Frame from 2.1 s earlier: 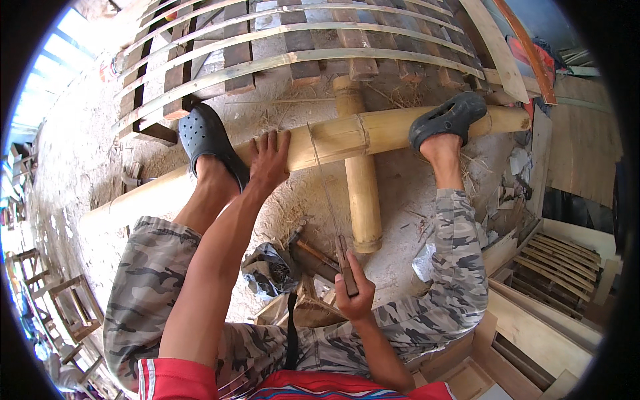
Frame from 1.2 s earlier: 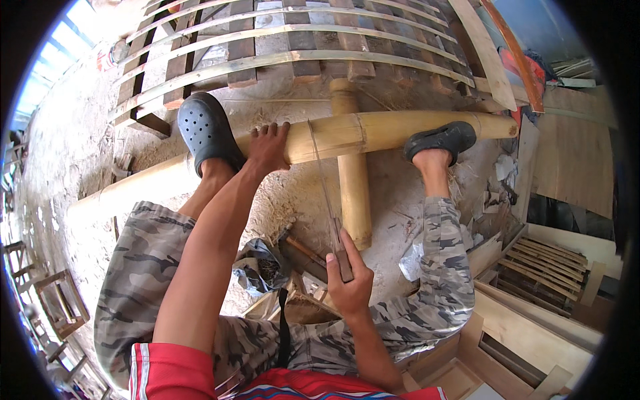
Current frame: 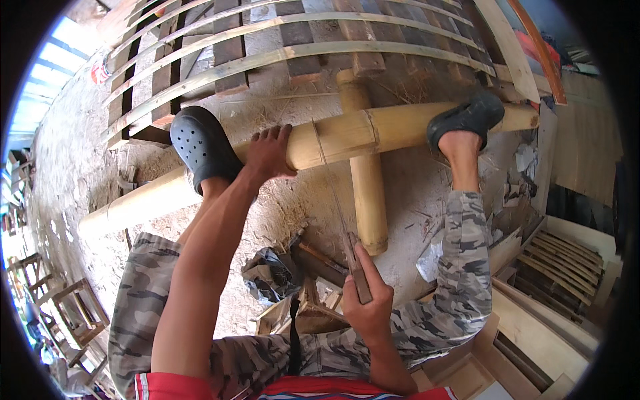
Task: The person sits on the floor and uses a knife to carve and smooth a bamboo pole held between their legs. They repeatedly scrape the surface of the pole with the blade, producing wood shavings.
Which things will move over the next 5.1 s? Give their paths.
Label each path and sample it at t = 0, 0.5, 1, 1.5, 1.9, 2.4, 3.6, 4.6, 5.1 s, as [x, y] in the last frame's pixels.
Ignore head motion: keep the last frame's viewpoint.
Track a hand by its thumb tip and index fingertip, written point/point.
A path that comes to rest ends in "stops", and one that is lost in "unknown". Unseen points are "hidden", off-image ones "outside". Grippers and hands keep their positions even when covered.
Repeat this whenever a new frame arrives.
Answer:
hand saw with wooden handle: [343, 222] [339, 226] [335, 211] [330, 194] [325, 129] [322, 118] [333, 159] [326, 145] [335, 175]
right hand: [349, 274]/[357, 240] [343, 276]/[353, 242] [341, 257]/[350, 220] [342, 237]/[350, 202] [328, 159]/[337, 135] [330, 145]/[336, 124] [333, 201]/[348, 166] [328, 188]/[339, 157] [341, 221]/[353, 187]

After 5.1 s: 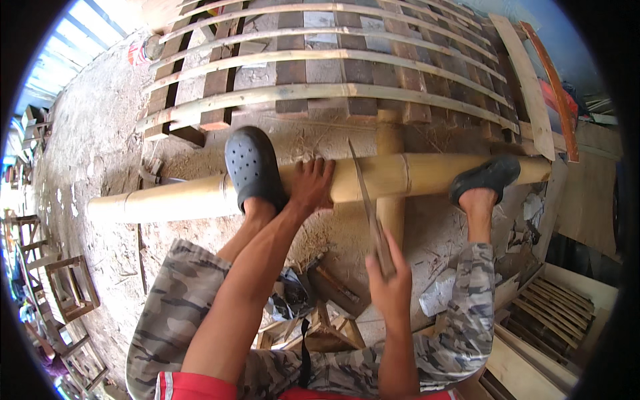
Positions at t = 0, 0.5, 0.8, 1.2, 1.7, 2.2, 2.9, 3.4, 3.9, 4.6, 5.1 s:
hand saw with wooden handle: [370, 210] [360, 175] [361, 174] [362, 182] [362, 188] [371, 217] [374, 262] [359, 184] [360, 224] [372, 261] [359, 171]
right hand: [370, 253]/[384, 223] [358, 211]/[371, 184] [354, 207]/[369, 182] [355, 218]/[371, 194] [357, 229]/[371, 206] [365, 270]/[383, 242] [367, 321]/[383, 294] [354, 224]/[371, 198] [356, 271]/[373, 245] [369, 305]/[384, 277] [356, 205]/[371, 181]

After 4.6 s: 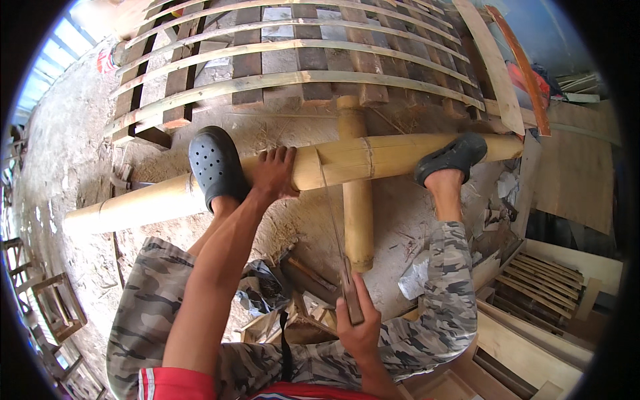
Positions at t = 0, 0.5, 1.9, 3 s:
hand saw with wooden handle: [339, 245] [320, 158] [331, 196] [328, 161]
right hand: [341, 290]/[354, 261] [320, 192]/[333, 167] [331, 242]/[347, 215] [331, 205]/[339, 182]

